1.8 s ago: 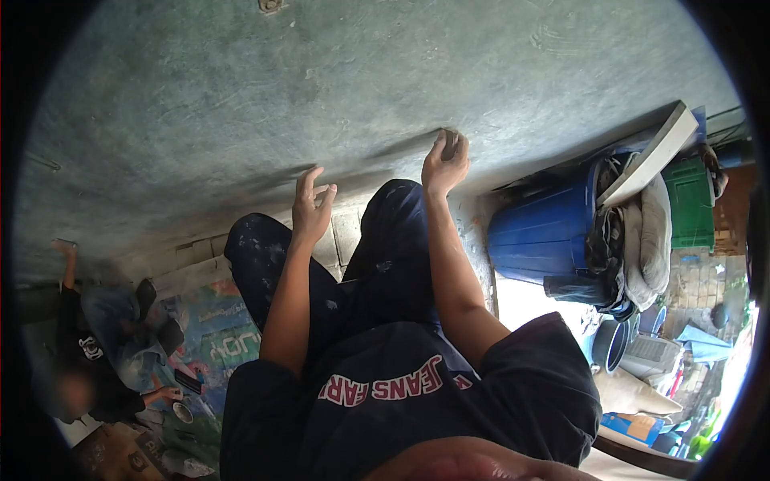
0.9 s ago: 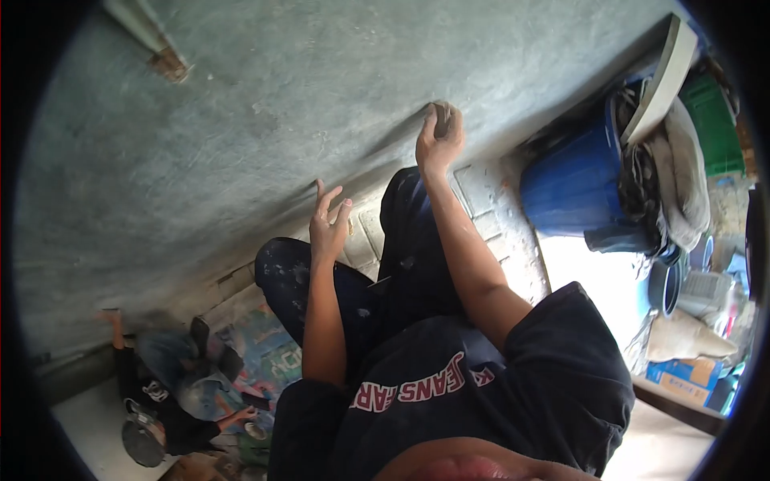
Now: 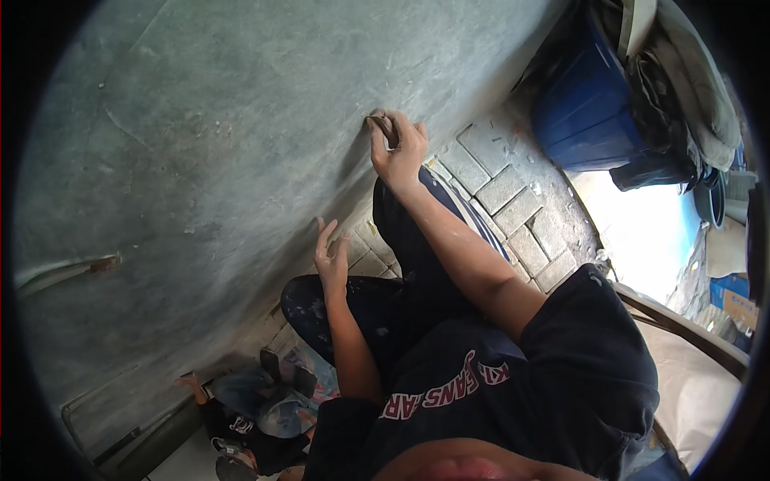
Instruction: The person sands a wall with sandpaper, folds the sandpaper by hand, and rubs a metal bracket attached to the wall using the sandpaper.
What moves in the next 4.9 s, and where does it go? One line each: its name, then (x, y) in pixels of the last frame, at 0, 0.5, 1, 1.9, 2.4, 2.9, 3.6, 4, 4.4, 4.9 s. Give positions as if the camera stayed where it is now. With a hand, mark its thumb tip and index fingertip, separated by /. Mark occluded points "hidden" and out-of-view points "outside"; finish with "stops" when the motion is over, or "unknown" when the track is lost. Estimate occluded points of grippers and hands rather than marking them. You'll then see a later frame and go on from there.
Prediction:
folded piece of sandpaper: (385, 129) (384, 131) (329, 202) hidden hidden hidden hidden (335, 221) (316, 225) (326, 222)
left hand: (346, 234)/(335, 220) (350, 230)/(334, 216) (334, 227)/(339, 214) (335, 229)/(323, 223) (450, 284)/(440, 248) (466, 278)/(467, 253) (485, 302)/(475, 254) (311, 247)/(284, 236) (129, 314)/(103, 362) unknown
right hand: (375, 121)/(377, 115) (371, 122)/(374, 115) (321, 210)/(326, 196) (343, 215)/(349, 210) (347, 229)/(354, 218) (352, 231)/(358, 220) (340, 228)/(345, 216) (328, 236)/(337, 224) (308, 238)/(317, 219) (318, 235)/(325, 219)

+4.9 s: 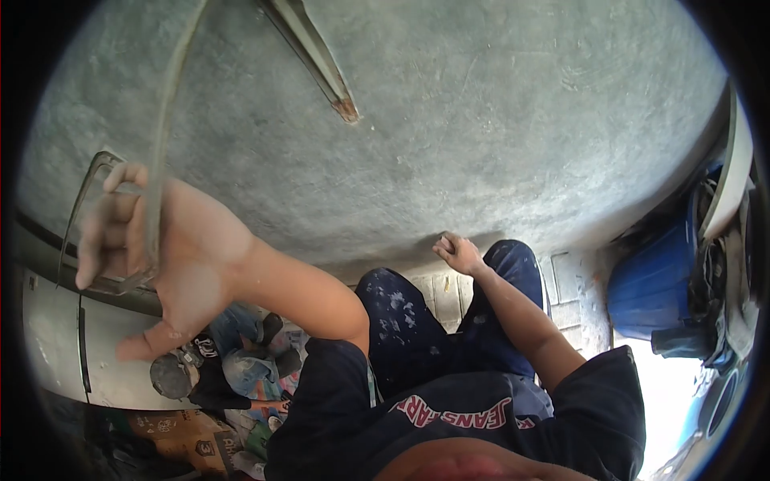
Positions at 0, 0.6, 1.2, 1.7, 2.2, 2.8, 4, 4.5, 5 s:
folded piece of sandpaper: (445, 245) (445, 250) (373, 166) (316, 92) (307, 74) (301, 71) (321, 17) (315, 21) outside
left hand: (120, 362)/(78, 287) (186, 333)/(282, 311) (234, 327)/(283, 288) (249, 363)/(303, 285) (259, 354)/(308, 279) (304, 284)/(307, 278) (318, 256)/(316, 271) (288, 278)/(304, 275) (298, 270)/(307, 274)
right hand: (435, 249)/(445, 244) (435, 254)/(446, 250) (344, 181)/(342, 130) (286, 111)/(282, 80) (274, 86)/(274, 59) (273, 97)/(273, 82) (283, 48)/(286, 31) (276, 38)/(282, 19) outside

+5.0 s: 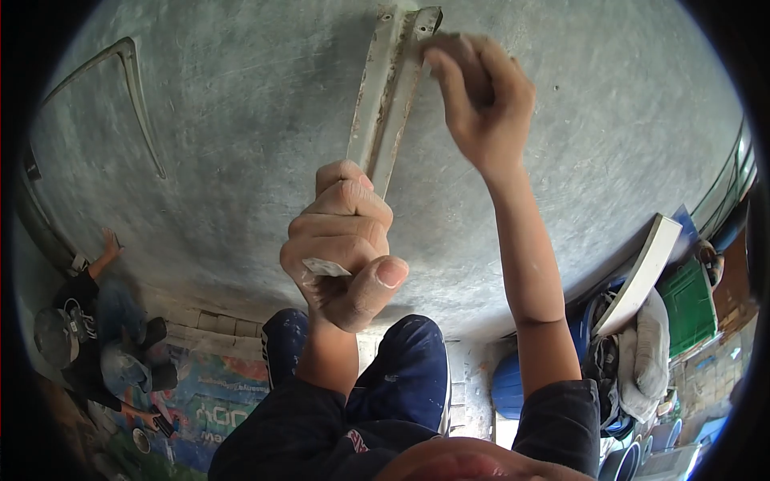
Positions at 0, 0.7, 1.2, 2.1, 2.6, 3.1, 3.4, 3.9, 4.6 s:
folded piece of sandpaper: (464, 67) (468, 32) (466, 38) (465, 72) (441, 220) (374, 297) (359, 321) (368, 310) (383, 297)
left hand: (413, 262)/(362, 274) (406, 265)/(364, 274) (393, 262)/(347, 270) (400, 254)/(353, 271) (383, 259)/(338, 268) (131, 128)/(149, 190) (178, 212)/(231, 188) (405, 173)/(370, 125) (365, 251)/(346, 220)
right hand: (426, 62)/(438, 55) (438, 31)/(445, 27) (435, 30)/(445, 26) (442, 67)/(444, 62) (407, 223)/(422, 206) (363, 301)/(366, 292) (354, 326)/(360, 325) (364, 304)/(358, 310) (381, 300)/(379, 293)

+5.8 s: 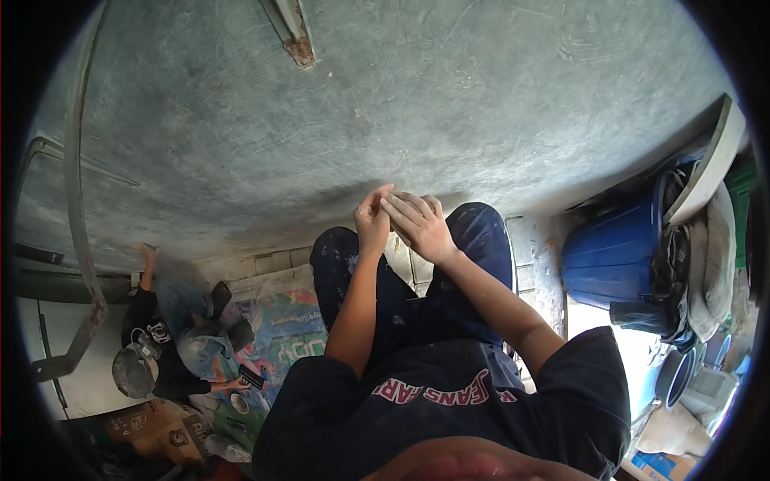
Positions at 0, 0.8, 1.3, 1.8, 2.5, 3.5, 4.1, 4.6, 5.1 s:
folded piece of sandpaper: (399, 216) (518, 58) (536, 74) (561, 104) (471, 54) (515, 103) (519, 93) (504, 112) (419, 145)
left hand: (388, 202)/(392, 187) (377, 148)/(315, 121) (382, 190)/(352, 162) (387, 197)/(358, 165) (380, 191)/(351, 161) (387, 191)/(349, 165) stops
right hand: (397, 225)/(386, 199) (506, 84)/(515, 44) (476, 69)/(559, 60) (521, 72)/(584, 88) (405, 90)/(481, 31) (443, 96)/(520, 89) (454, 85)/(538, 87) (416, 117)/(498, 86) (386, 182)/(406, 133)

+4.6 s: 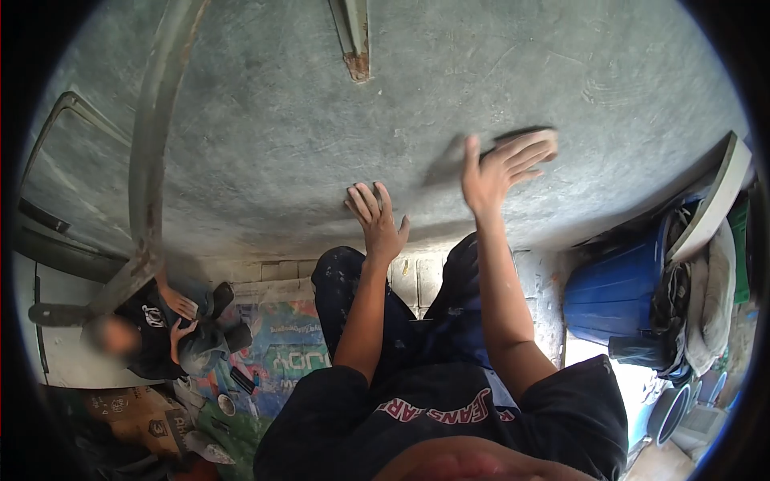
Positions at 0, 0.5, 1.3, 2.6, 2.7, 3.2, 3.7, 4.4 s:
folded piece of sandpaper: (528, 146) (446, 170) (543, 148) (532, 160) (579, 147) (473, 169) (485, 114) (444, 191)
right hand: (449, 142)/(525, 121) (410, 202)/(435, 157) (496, 146)/(554, 135) (479, 161)/(541, 147) (541, 125)/(592, 138) (428, 194)/(466, 154) (421, 152)/(478, 100) (432, 205)/(432, 186)

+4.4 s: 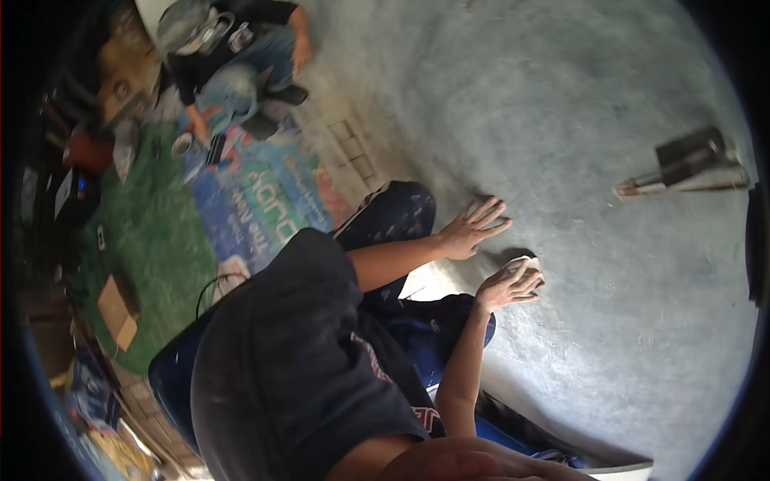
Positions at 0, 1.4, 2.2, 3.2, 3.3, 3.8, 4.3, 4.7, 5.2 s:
left hand: (477, 244)/(508, 220) (475, 250)/(508, 224) (476, 249)/(508, 223) (476, 251)/(509, 224) (476, 251)/(509, 224) (484, 247)/(510, 222) (488, 239)/(488, 237) (484, 250)/(476, 249) (483, 258)/(474, 254)

